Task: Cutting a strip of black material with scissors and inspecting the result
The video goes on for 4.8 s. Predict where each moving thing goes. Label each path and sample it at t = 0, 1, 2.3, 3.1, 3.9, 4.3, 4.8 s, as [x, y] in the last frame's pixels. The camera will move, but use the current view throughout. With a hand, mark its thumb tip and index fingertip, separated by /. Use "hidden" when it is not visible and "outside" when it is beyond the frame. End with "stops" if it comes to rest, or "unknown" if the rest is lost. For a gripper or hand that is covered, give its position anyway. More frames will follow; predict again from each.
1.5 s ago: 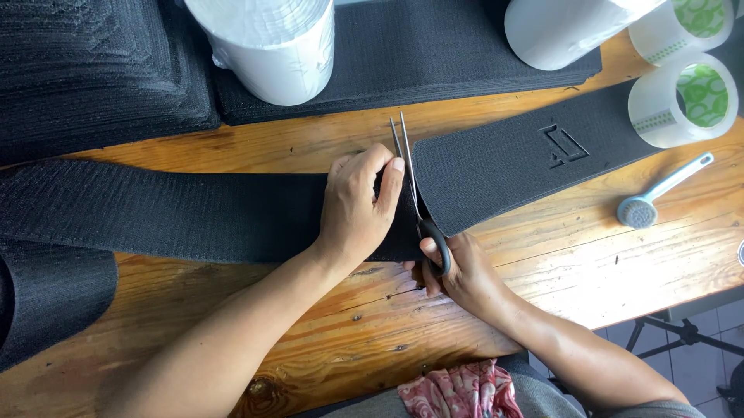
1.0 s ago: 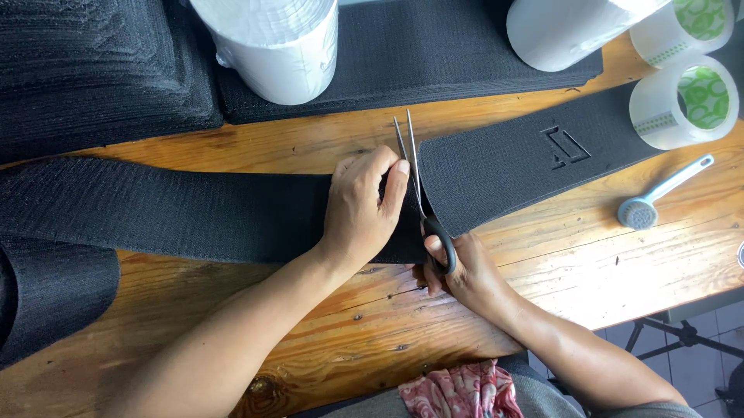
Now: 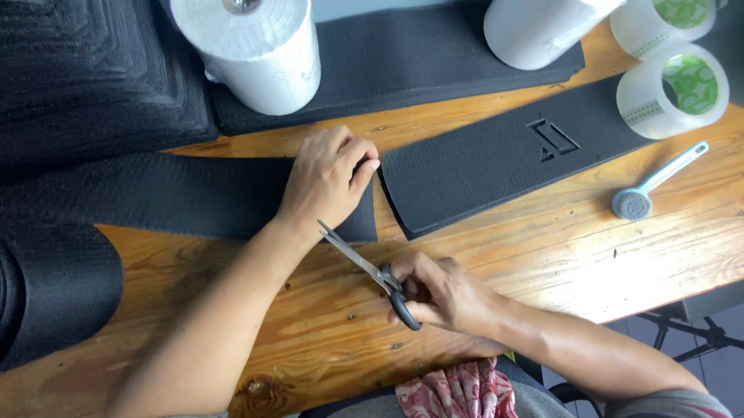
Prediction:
black-handled scissors: [379, 276] [395, 313] [394, 284] [383, 299] [382, 307] [394, 302] [400, 198]
layered black strip with logo: [529, 147] [529, 147] [529, 147] [529, 147] [525, 148] [482, 164] [463, 183]
roll of black strip material: [116, 215] [79, 236] [67, 282] stops
clear tape roll with green core: [673, 92] [673, 92] [673, 92] [673, 92] [664, 105] [632, 119] [623, 132]
left hand: [376, 162]/[367, 160] [337, 189]/[333, 176] [367, 198]/[362, 161] [406, 207]/[382, 162] [385, 202]/[369, 157] [342, 228]/[337, 167] [316, 213]/[307, 196]
right hand: [391, 319]/[395, 280] [417, 321]/[409, 287] [410, 311]/[400, 270] [407, 317]/[401, 282] [407, 319]/[401, 283] [415, 312]/[405, 275] [427, 212]/[436, 179]

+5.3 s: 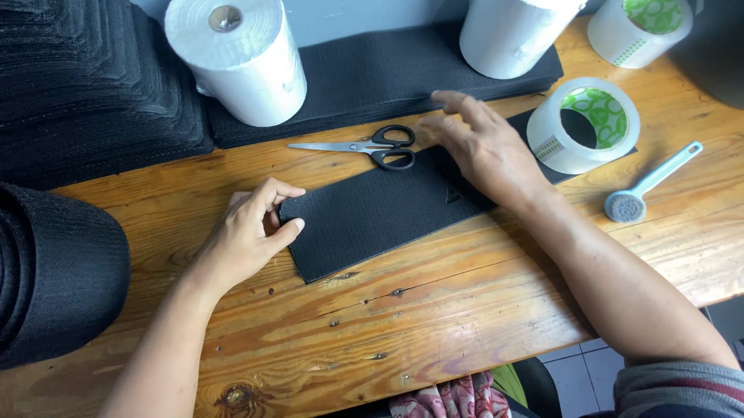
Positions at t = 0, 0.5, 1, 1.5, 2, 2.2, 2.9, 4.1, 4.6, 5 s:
layered black strip with logo: [448, 189] [460, 185] [452, 176] [444, 194] [445, 196] [446, 197] [428, 200] [409, 178] [418, 179] [385, 182]
clear tape roll with green core: [584, 125] [584, 125] [584, 110] [655, 45] [639, 83] [655, 84] [642, 90] [671, 88] stops
left hand: [297, 225]/[297, 196] [298, 222]/[302, 195] [289, 214]/[309, 180] [267, 213]/[295, 186] [279, 202]/[290, 182] [280, 202]/[290, 185] [259, 202]/[276, 185] [217, 199]/[228, 184] [259, 200]/[256, 189] [210, 215]/[206, 205]
right hand: [435, 134]/[428, 124] [518, 136]/[553, 73] [532, 130]/[568, 55] [602, 78]/[650, 16] [620, 103]/[626, 53] [540, 106]/[543, 64] [610, 99]/[634, 48] [456, 167]/[477, 151] [471, 175]/[489, 161] [550, 154]/[556, 139]

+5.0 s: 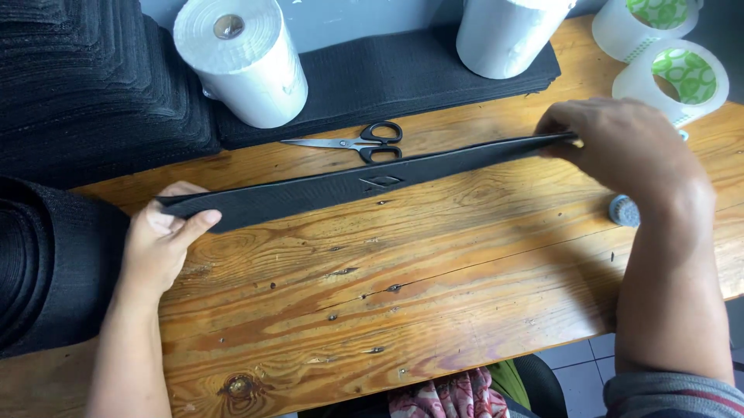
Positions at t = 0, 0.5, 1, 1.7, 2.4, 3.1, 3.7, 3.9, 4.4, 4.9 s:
layered black strip with logo: [380, 180] [374, 180] [377, 167] [378, 157] [364, 152] [359, 159] [374, 151] stops
left hand: [214, 212]/[211, 202] [201, 207]/[202, 198] [205, 208]/[190, 212] [195, 203]/[180, 224] [173, 195]/[172, 186] [172, 191]/[171, 193] [189, 193]/[179, 210] [188, 193]/[181, 211] [186, 192]/[180, 213] [193, 194]/[184, 214]
right hand: [543, 152]/[549, 137] [552, 138]/[557, 138] [560, 128]/[576, 124] [563, 125]/[559, 120] [553, 134]/[555, 137] [537, 142]/[526, 133] [554, 123]/[552, 129] [556, 121]/[551, 123] [559, 116]/[551, 108] [563, 115]/[555, 108]

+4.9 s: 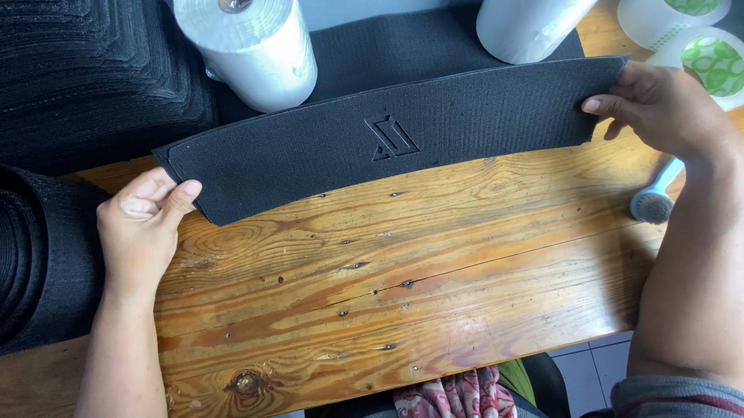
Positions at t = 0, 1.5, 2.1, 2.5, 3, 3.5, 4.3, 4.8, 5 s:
layered black strip with logo: [393, 135] [389, 150] [382, 174] [381, 174] [381, 179] [381, 181] [391, 173] stops
left hand: [196, 182]/[188, 204] [188, 182]/[184, 200] [195, 194]/[191, 210] [196, 196]/[191, 210] [195, 198]/[189, 211] [195, 200]/[195, 202] [202, 196]/[194, 192] [205, 198]/[201, 187] [206, 199]/[206, 192]
right hand: [588, 104]/[579, 96] [582, 121]/[570, 116] [564, 140]/[570, 151] [563, 141]/[598, 142] [561, 136]/[585, 151] [565, 141]/[559, 126] [576, 128]/[573, 112] [578, 128]/[584, 116] [576, 123]/[585, 115]

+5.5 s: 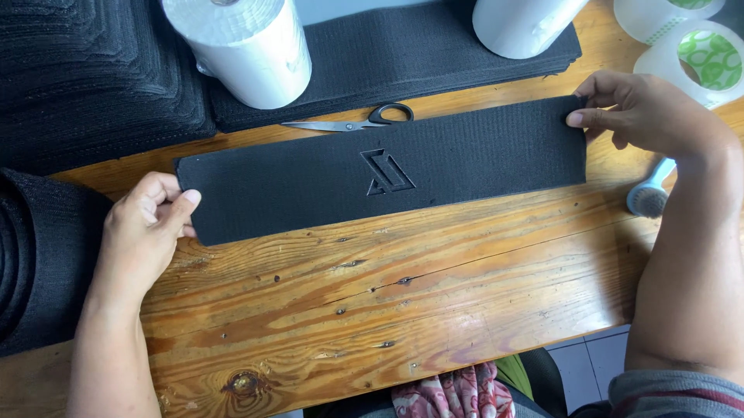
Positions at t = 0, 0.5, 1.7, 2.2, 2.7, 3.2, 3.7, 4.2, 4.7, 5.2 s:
layered black strip with logo: [387, 171] [373, 175] [385, 175] [386, 185] [386, 195] [385, 205] stops
left hand: [193, 196]/[181, 209] [183, 196]/[173, 207] [195, 199]/[184, 209] [200, 211]/[189, 213] [199, 225]/[184, 191] [200, 236]/[203, 209] [198, 236]/[198, 200] stops
right hand: [571, 119]/[579, 114] [556, 132]/[560, 130] [572, 126]/[565, 110] [564, 134]/[559, 121] [559, 141]/[556, 126] [558, 151]/[547, 135] [554, 144]/[541, 129] stops

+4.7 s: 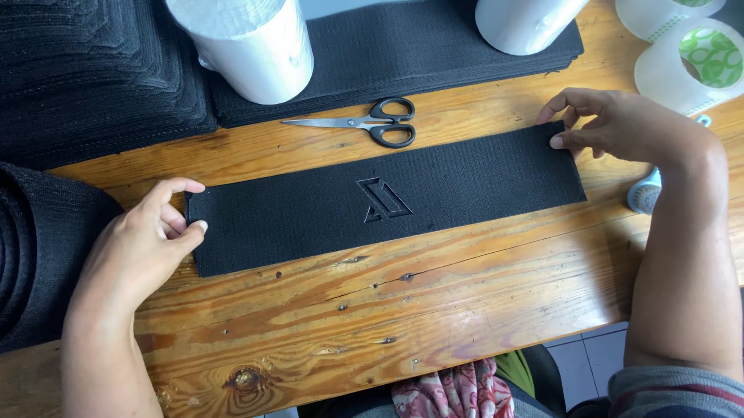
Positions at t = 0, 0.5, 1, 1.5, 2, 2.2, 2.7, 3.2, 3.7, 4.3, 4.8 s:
layered black strip with logo: [385, 200] [384, 199] [384, 198] [384, 195] [384, 194] [384, 195] [388, 192] [381, 192] [370, 194] stops
left hand: [201, 232]/[202, 196] [200, 233]/[203, 196] [201, 233]/[203, 196] [201, 232]/[198, 187] [202, 232]/[196, 201] [202, 230]/[203, 212] [206, 224]/[195, 182] [202, 223]/[187, 182] [186, 223]/[173, 183] stops
right hand: [556, 143]/[541, 130] [556, 139]/[543, 128] [556, 137]/[540, 127] [554, 131]/[539, 122] [554, 132]/[541, 120] [555, 130]/[542, 120] [558, 126]/[546, 117] [552, 129]/[541, 120] [548, 128]/[536, 116] [551, 129]/[532, 122] [550, 129]/[535, 115]

